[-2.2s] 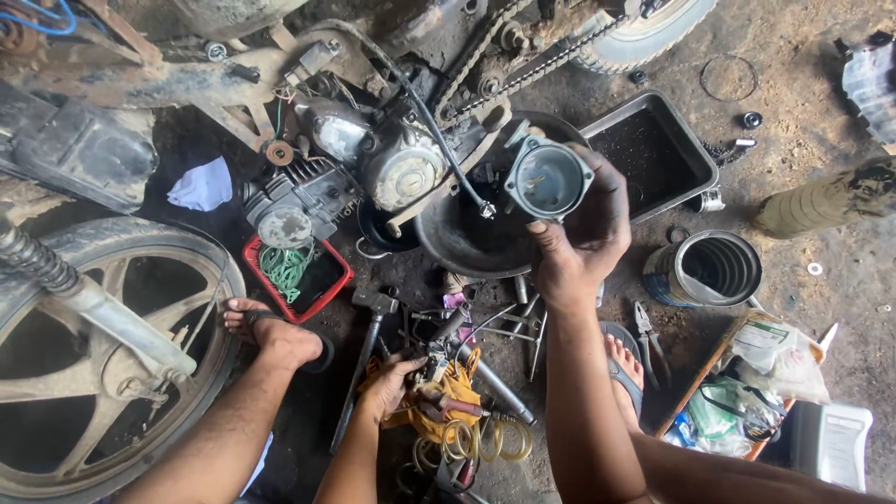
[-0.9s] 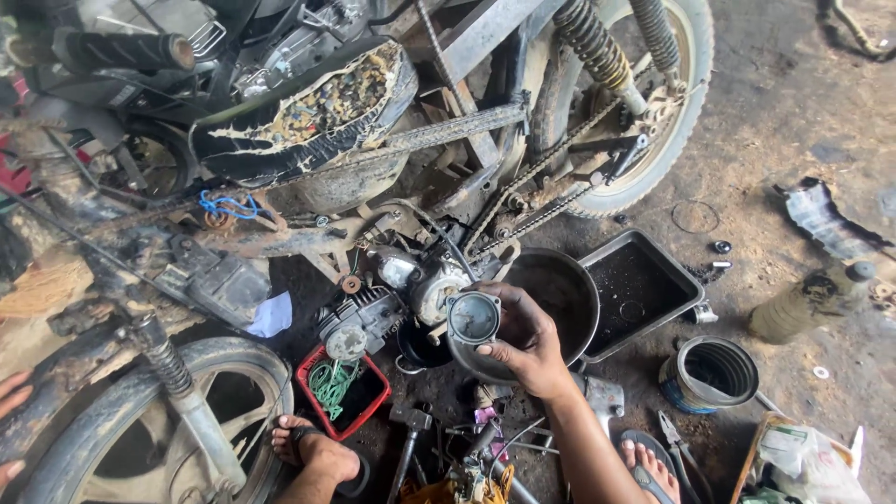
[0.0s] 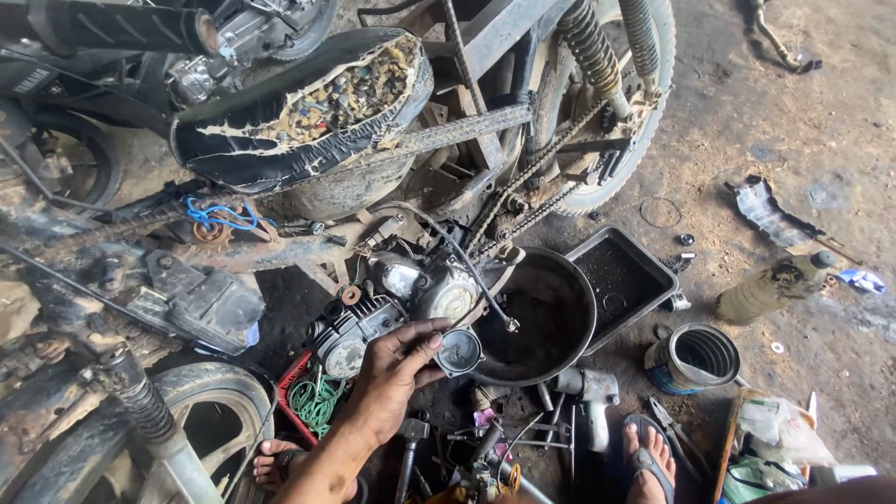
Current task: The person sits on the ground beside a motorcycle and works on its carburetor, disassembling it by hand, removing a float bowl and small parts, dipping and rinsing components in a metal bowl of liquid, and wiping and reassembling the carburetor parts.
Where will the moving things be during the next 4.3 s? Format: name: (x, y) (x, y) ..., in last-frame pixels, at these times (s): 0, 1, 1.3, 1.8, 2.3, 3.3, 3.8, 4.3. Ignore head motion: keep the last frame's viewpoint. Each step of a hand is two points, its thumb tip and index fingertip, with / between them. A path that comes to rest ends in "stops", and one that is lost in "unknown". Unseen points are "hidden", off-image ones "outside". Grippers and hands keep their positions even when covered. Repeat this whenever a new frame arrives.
carburetor float bowl: (456, 350) (479, 358) (484, 368) (479, 384) (478, 385) (475, 386) (471, 384) (477, 391)
left hand: (439, 343)/(448, 328) (455, 354)/(464, 335) (462, 357)/(474, 345) (481, 363)/(484, 368) (485, 365)/(490, 373) (492, 374)/(486, 373) (485, 369)/(481, 370) (492, 378)/(487, 377)
right hand: (489, 459)/(493, 424) (509, 367)/(497, 358) (511, 369)/(501, 360) (501, 382)/(502, 378) (499, 385)/(500, 382) (501, 389)/(502, 391) (499, 386)/(494, 385) (502, 382)/(492, 376)

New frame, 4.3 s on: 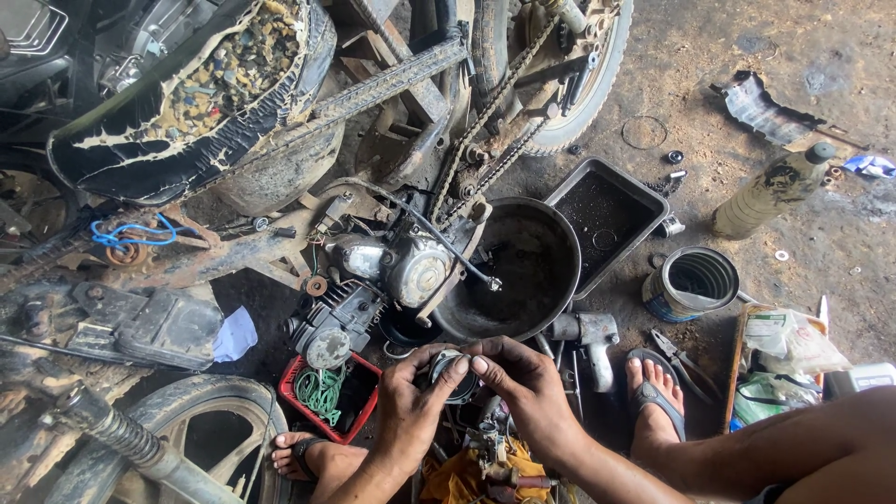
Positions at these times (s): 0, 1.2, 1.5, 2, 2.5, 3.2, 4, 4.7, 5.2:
carburetor float bowl: (452, 377) (462, 382) (462, 382) (466, 384) (469, 386) (460, 387) (457, 383) (432, 371) (436, 362)
left hand: (464, 363)/(463, 360) (454, 362)/(467, 344) (456, 361)/(470, 351) (460, 360)/(472, 355) (463, 360)/(476, 353) (435, 355)/(462, 365) (447, 358)/(465, 352) (366, 345)/(439, 335) (360, 368)/(394, 350)
right hand: (476, 364)/(468, 357) (477, 366)/(489, 377) (476, 367)/(491, 378) (478, 368)/(493, 380) (479, 366)/(498, 376) (477, 369)/(495, 384) (491, 357)/(474, 357) (465, 364)/(442, 351) (457, 354)/(432, 345)

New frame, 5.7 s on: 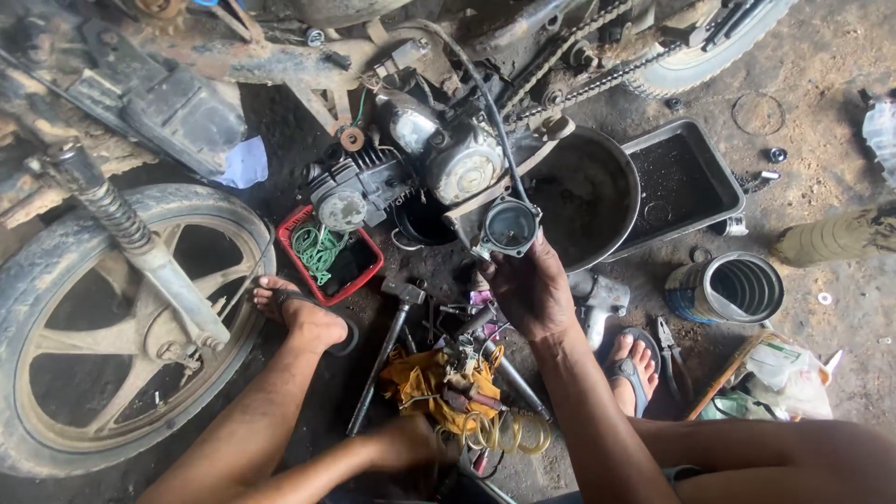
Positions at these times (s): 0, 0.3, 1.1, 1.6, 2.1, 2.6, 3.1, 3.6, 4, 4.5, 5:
carburetor float bowl: (510, 227) (508, 235) (483, 270) (460, 293) (452, 288) (453, 285) (444, 289) (432, 298) (429, 299) stops
carburetor body: hidden (451, 360) (407, 326) (368, 307) (358, 302) (362, 300) (372, 294) (374, 292) (375, 292) (379, 290) (384, 290)
left hand: (444, 391)/(429, 367) (458, 389)/(440, 335) (418, 361)/(401, 322) (381, 344)/(371, 273) (360, 341)/(363, 273) (375, 336)/(369, 270) (380, 333)/(354, 261) (385, 330)/(348, 258) (386, 331)/(350, 262) stops
right hand: (537, 234)/(517, 221) (538, 246)/(512, 226) (515, 275)/(479, 241) (493, 299)/(469, 260) (482, 298)/(467, 256) (473, 309)/(470, 254) (456, 320)/(462, 268) (439, 328)/(445, 277) (433, 331)/(442, 279) (426, 334)/(436, 282) (423, 335)/(429, 288)

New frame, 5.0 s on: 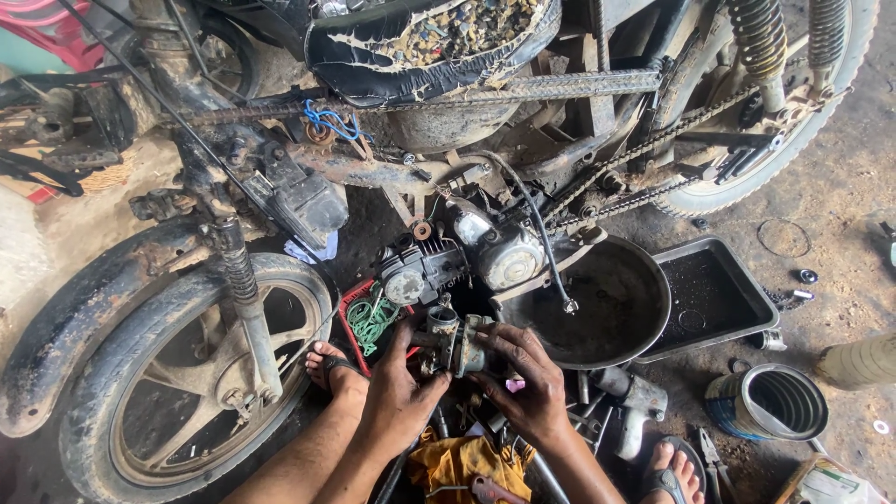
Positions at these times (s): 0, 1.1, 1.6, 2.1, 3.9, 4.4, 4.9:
carburetor float bowl: (476, 347) (471, 348) (464, 350) (461, 352) hidden hidden (424, 376)
carburetor body: (444, 340) (443, 343) (437, 347) (438, 348) hidden hidden (423, 364)
round metal bowl: (592, 301) (592, 301) (592, 301) (592, 301) (592, 301) (592, 301) (608, 291)
left hand: (447, 376)/(419, 321) (482, 383)/(443, 314) (471, 371)/(429, 319) (471, 372)/(434, 320) unknown
right hand: (474, 378)/(482, 335) (477, 383)/(472, 345) (462, 388)/(465, 352) (462, 381)/(467, 352) (629, 300)/(633, 301) (581, 283)/(585, 292) (574, 388)/(586, 380)

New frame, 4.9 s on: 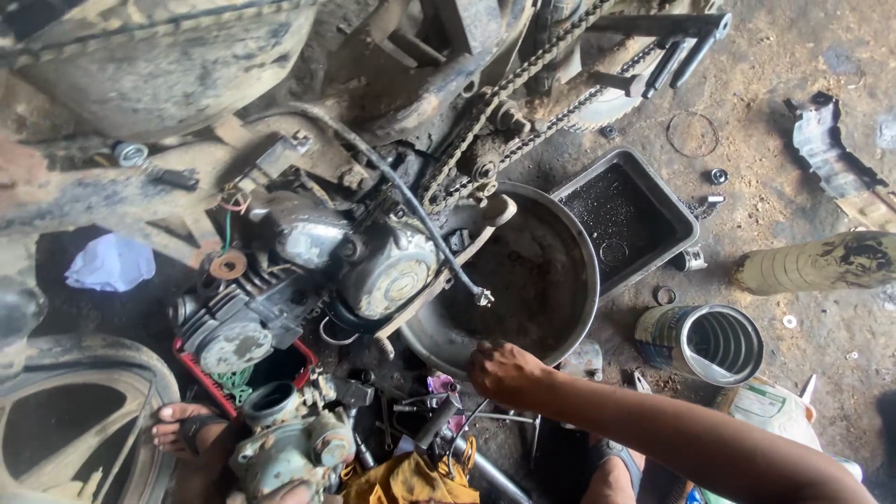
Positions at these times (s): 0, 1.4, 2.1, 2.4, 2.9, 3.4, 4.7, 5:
carburetor float bowl: (287, 456) (288, 467) (278, 463) (256, 473) (114, 464) (56, 485) (181, 464) (200, 463)
carburetor body: (283, 440) (287, 463) (280, 462) (257, 474) (126, 477) (69, 498) (190, 470) (211, 468)
round metal bowl: (500, 280) (467, 336) stops
yellow rag: (410, 480) (410, 480) (410, 480) (410, 480) (410, 480) (410, 480) (393, 490) (404, 499)
left hand: outside/(258, 465) (287, 498)/(288, 428) outside/(289, 436) outside/(276, 472) (120, 503)/(156, 426) outside/(112, 447) (182, 491)/(214, 422) (205, 496)/(221, 421)
right hand: (482, 394)/(493, 379) (467, 310)/(470, 306) (458, 291)/(456, 286) (441, 314)/(446, 311) (352, 487)/(368, 453) (378, 478)/(391, 460) outside (429, 407)/(432, 392)

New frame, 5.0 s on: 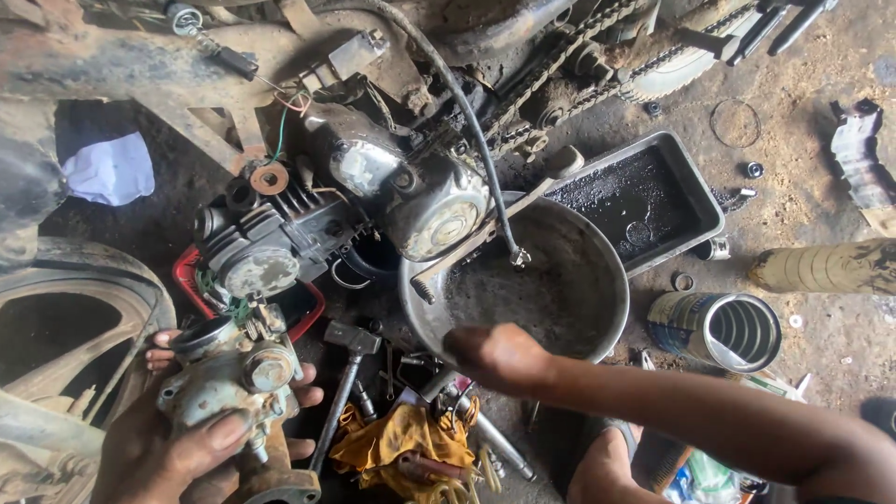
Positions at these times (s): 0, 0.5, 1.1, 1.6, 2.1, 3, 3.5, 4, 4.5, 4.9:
carburetor float bowl: (224, 388) (253, 401) (245, 395) (245, 394) (261, 380) (195, 497) (200, 495) (229, 501) (301, 503) (310, 493)
carburetor body: (235, 395) (261, 403) (256, 400) (256, 401) (269, 398) outside outside outside outside outside
round metal bowl: (515, 287) (503, 321) (513, 340) stops
left hand: (231, 422)/(244, 347) (264, 430)/(257, 337) (256, 418)/(256, 341) (256, 417)/(264, 350) (259, 411)/(289, 361) outside/(245, 461) outside/(260, 456) outside/(291, 462) outside/(332, 478) outside/(339, 472)
right hand: (446, 365)/(447, 351) (510, 449)/(490, 431) (501, 406)/(501, 397) (482, 345)/(469, 320) (461, 358)/(456, 326) outside outside (521, 292)/(511, 296) (415, 390)/(423, 382) (345, 486)/(334, 446)

